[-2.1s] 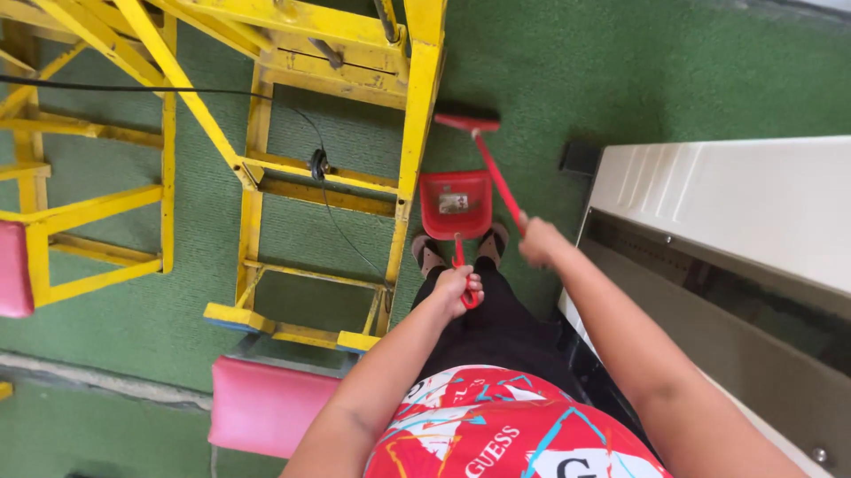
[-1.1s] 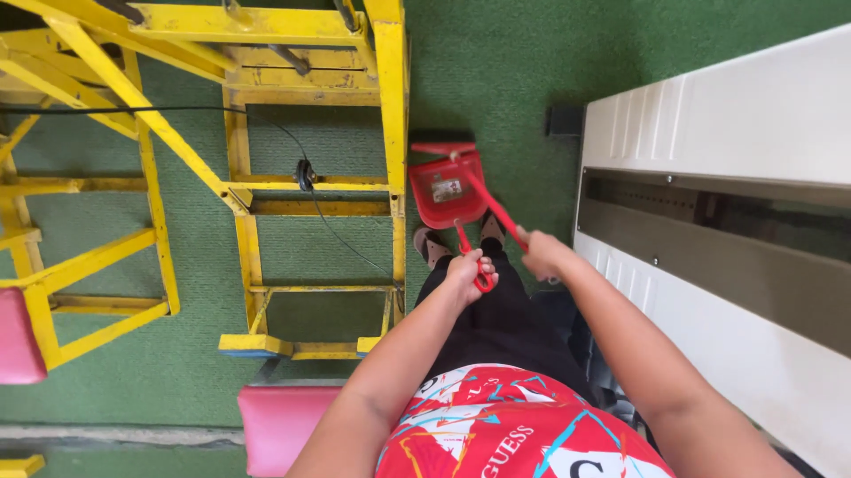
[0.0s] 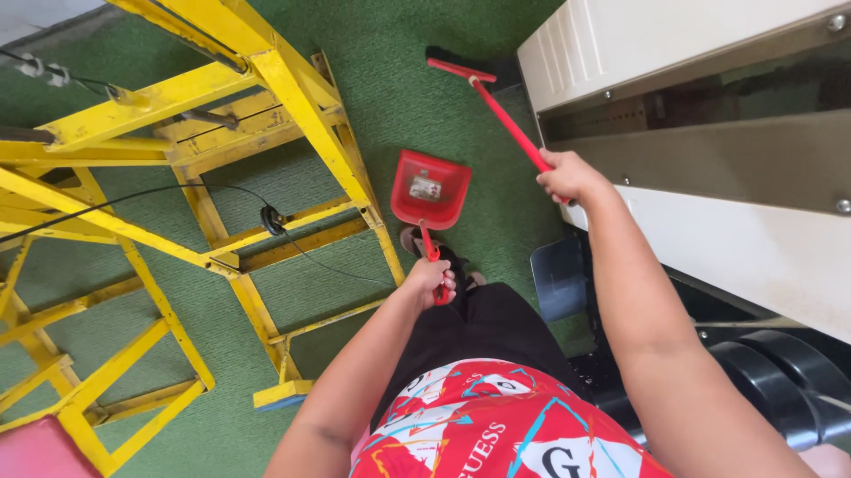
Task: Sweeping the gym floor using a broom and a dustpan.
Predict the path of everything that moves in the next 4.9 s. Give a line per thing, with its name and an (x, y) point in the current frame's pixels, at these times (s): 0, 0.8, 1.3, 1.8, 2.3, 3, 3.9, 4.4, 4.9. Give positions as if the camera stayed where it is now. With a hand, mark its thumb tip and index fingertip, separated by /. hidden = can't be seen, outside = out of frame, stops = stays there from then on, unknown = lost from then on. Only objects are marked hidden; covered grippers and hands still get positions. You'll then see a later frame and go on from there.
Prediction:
red long-handled dustpan: (428, 197) (457, 225) (463, 237) (471, 255) (477, 262) (457, 257) (459, 271) (454, 324) (446, 380)
red broom with black bristles: (509, 125) (524, 260) (517, 253) (514, 286) (519, 292) (509, 257) (512, 290) (495, 292) (453, 278)
left hand: (449, 262)/(446, 265) (480, 275)/(480, 286) (483, 282)/(482, 291) (486, 294)/(484, 304) (488, 299)/(486, 310) (470, 294)/(468, 304) (476, 302)/(476, 313) (485, 372)/(482, 374) (496, 416)/(492, 416)
right hand: (540, 181)/(536, 149) (555, 318)/(554, 286) (531, 314)/(536, 284) (526, 350)/(533, 316) (532, 356)/(537, 320) (518, 327)/(522, 293) (543, 350)/(539, 315) (539, 346)/(532, 317) (482, 310)/(474, 280)

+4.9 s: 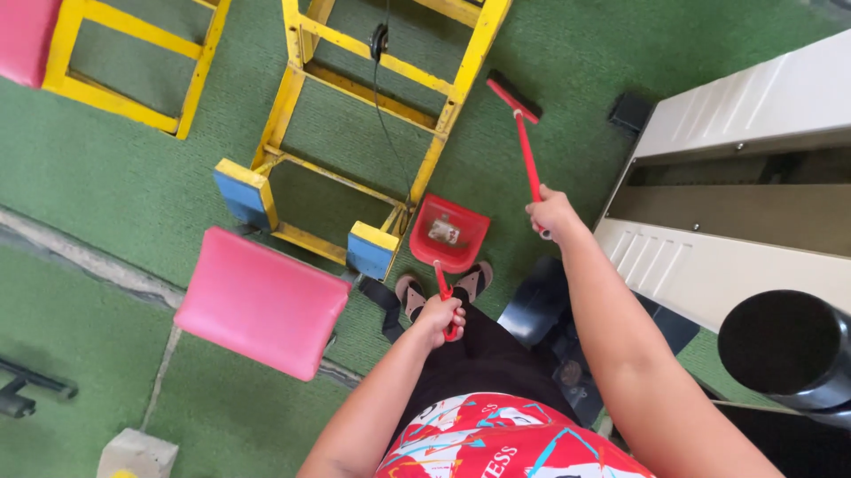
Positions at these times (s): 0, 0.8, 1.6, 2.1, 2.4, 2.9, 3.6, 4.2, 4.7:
red long-handled dustpan: (447, 239) (439, 247) (418, 270) (342, 263) (258, 244) (255, 155) (291, 134) (268, 141) (270, 135)
red broom with black bristles: (528, 162) (514, 215) (462, 318) (432, 316) (352, 281) (302, 140) (330, 103) (305, 122) (304, 106)
left hand: (461, 303)/(458, 301) (456, 298)/(455, 305) (437, 332)/(434, 332) (345, 352)/(345, 344) (295, 334)/(296, 328) (303, 212)/(302, 216) (331, 179)/(333, 182) (288, 197)/(288, 204) (314, 184)/(314, 189)
right hand: (528, 207)/(538, 184) (527, 286)/(535, 254) (481, 399)/(492, 358) (469, 423)/(482, 366) (411, 366)/(409, 306) (365, 161)/(346, 135) (389, 90)/(363, 83) (365, 123)/(345, 111) (358, 104)/(342, 90)

